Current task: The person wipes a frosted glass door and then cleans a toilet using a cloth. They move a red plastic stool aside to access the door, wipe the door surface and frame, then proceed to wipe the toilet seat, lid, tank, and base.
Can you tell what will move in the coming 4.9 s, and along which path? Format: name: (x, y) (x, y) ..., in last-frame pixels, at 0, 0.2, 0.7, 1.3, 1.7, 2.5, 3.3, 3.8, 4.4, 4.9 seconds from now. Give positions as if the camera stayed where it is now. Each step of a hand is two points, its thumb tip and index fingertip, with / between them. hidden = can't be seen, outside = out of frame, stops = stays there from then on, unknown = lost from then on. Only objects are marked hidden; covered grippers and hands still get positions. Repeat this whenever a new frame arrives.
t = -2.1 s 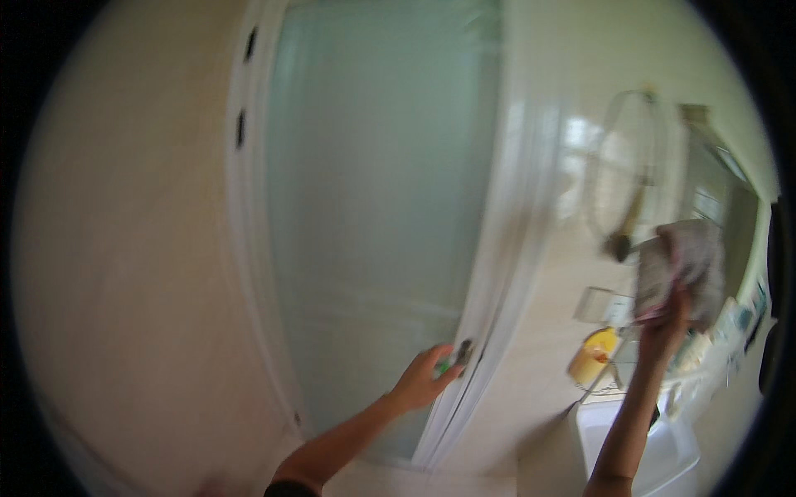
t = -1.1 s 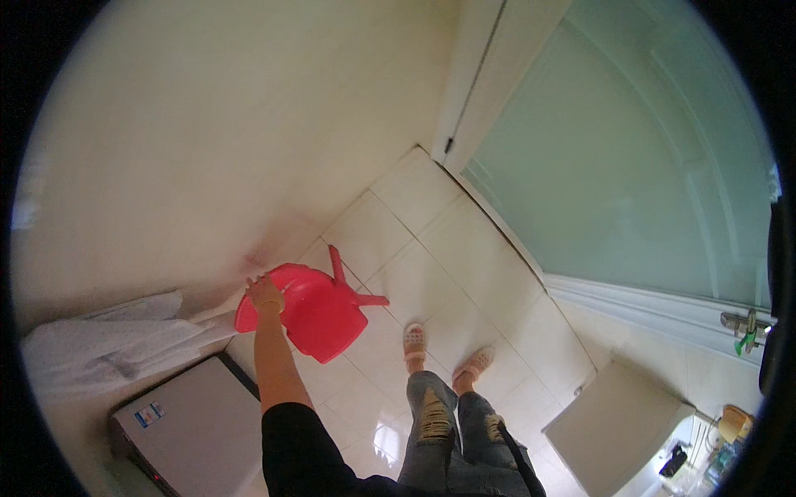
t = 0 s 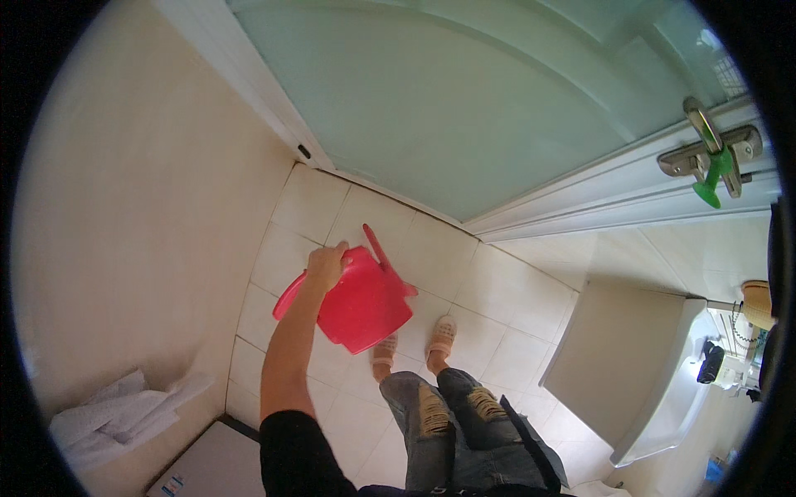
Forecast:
red plastic stool with backrest: (354, 299) (382, 285) (369, 297) stops
left hand: (349, 260)/(343, 252) (375, 238)/(366, 229) (353, 279)/(316, 248) unknown

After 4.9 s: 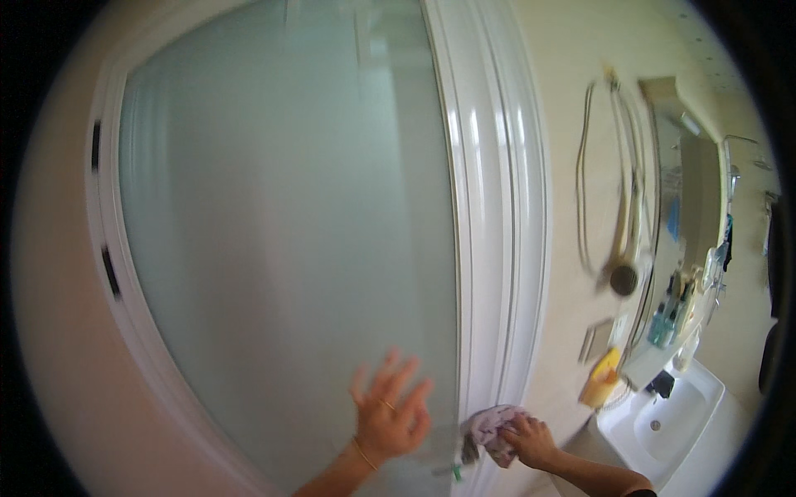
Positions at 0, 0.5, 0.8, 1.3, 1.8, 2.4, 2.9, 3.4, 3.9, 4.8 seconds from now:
pale pink cleaning cloth: (493, 432) (516, 441) (485, 472) (447, 411) (527, 452) outside outside outside outside outside
left hand: (415, 408)/(422, 388) outside outside outside outside outside unknown
right hand: (514, 442)/(502, 429) (529, 457)/(526, 439) (501, 473)/(493, 460) (478, 417)/(448, 419) (530, 452)/(529, 439) outside outside outside outside outside

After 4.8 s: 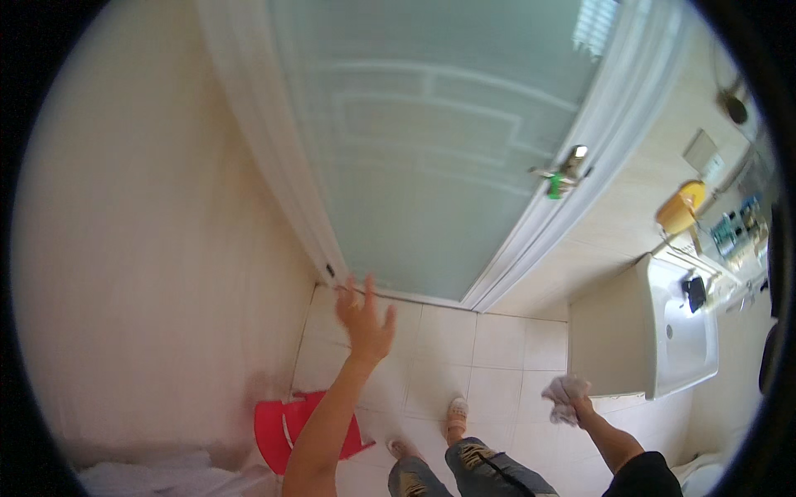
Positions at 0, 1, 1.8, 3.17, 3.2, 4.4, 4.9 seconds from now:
pale pink cleaning cloth: (565, 399) outside outside (706, 469) (707, 466) (694, 465) (702, 446)
left hand: (390, 312)/(367, 283) (571, 475)/(571, 466) outside (715, 454)/(713, 457) (715, 451)/(712, 454) (720, 408)/(721, 404) unknown
right hand: (570, 388)/(560, 390) outside unknown

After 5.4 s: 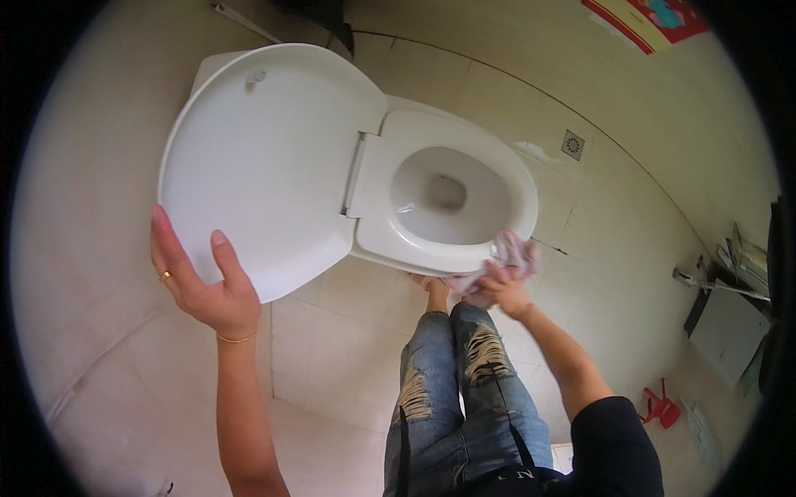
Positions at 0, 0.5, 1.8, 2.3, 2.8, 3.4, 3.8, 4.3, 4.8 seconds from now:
pale pink cleaning cloth: (504, 261) (517, 177) (272, 197) (373, 121) (342, 250) (344, 125) (350, 192) (353, 206) (399, 232)
white toilet lid: (267, 168) (269, 172) (294, 146) (281, 178) (291, 167) (267, 181) (287, 163) (281, 167) (280, 164)
left hand: (209, 234)/(161, 206) (217, 225)/(167, 196) (205, 267)/(171, 212) (211, 269)/(171, 221) (205, 261)/(176, 211) (187, 271)/(166, 227) (193, 259)/(174, 211) (190, 257)/(174, 210) (187, 254)/(170, 210)
right hand: (492, 294)/(484, 282) (534, 220)/(535, 192) (258, 257)/(252, 214) (359, 123)/(368, 112) (333, 212)/(334, 217) (339, 119)/(345, 121) (338, 217)/(349, 208) (352, 231)/(357, 217) (377, 266)/(365, 257)

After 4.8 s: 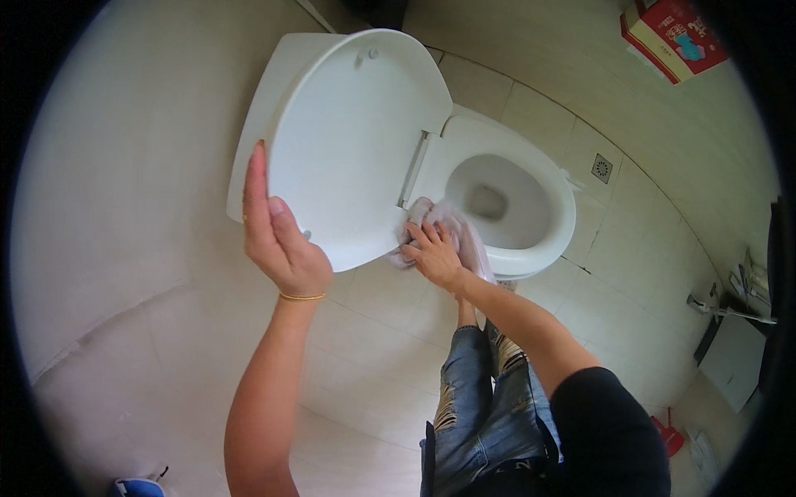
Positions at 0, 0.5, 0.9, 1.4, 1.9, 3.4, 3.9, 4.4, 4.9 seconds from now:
pale pink cleaning cloth: (445, 234) (592, 261) (446, 132) (585, 198) (419, 237) (393, 207) (416, 140) (507, 224) (536, 159)
white toilet lid: (351, 147) (353, 151) (358, 153) (349, 167) (340, 158) (486, 191) stops
left hand: (270, 199)/(256, 152) (267, 201)/(255, 152) (270, 206)/(254, 157) (260, 209)/(243, 170) (255, 214)/(239, 169) (561, 266)/(565, 243) (561, 265)/(563, 243) (539, 353)/(525, 341) (526, 416)/(514, 411)
right hand: (420, 265)/(410, 255) (589, 255)/(588, 242) (459, 153)/(445, 147) (575, 184)/(561, 173) (434, 256)/(418, 246) (405, 238)/(399, 229) (436, 149)/(423, 132) (535, 227)/(513, 215) (541, 178)/(544, 157)

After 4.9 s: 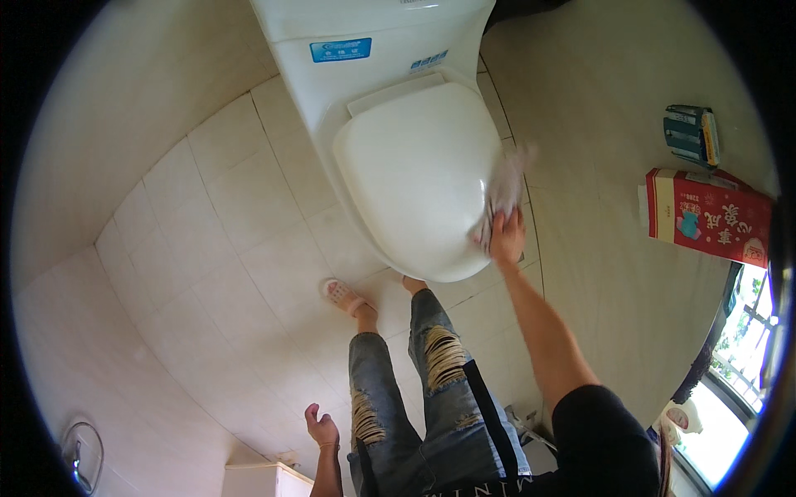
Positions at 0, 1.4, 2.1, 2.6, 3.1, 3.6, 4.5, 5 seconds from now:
pale pink cleaning cloth: (504, 193) (538, 265) (485, 242) (405, 118) (396, 136) (424, 153) (389, 116) (372, 100)
left hand: (323, 417)/(313, 405) (322, 433)/(313, 424) (314, 431)/(305, 422) (288, 408)/(281, 396) (254, 317)/(251, 303) outside outside outside
right hand: (496, 209)/(510, 198) (529, 260)/(534, 246) (451, 247)/(473, 241) (351, 128)/(359, 120) (336, 158)/(342, 150) (457, 123)/(428, 127) (368, 108)/(370, 126) (416, 84)/(420, 100)

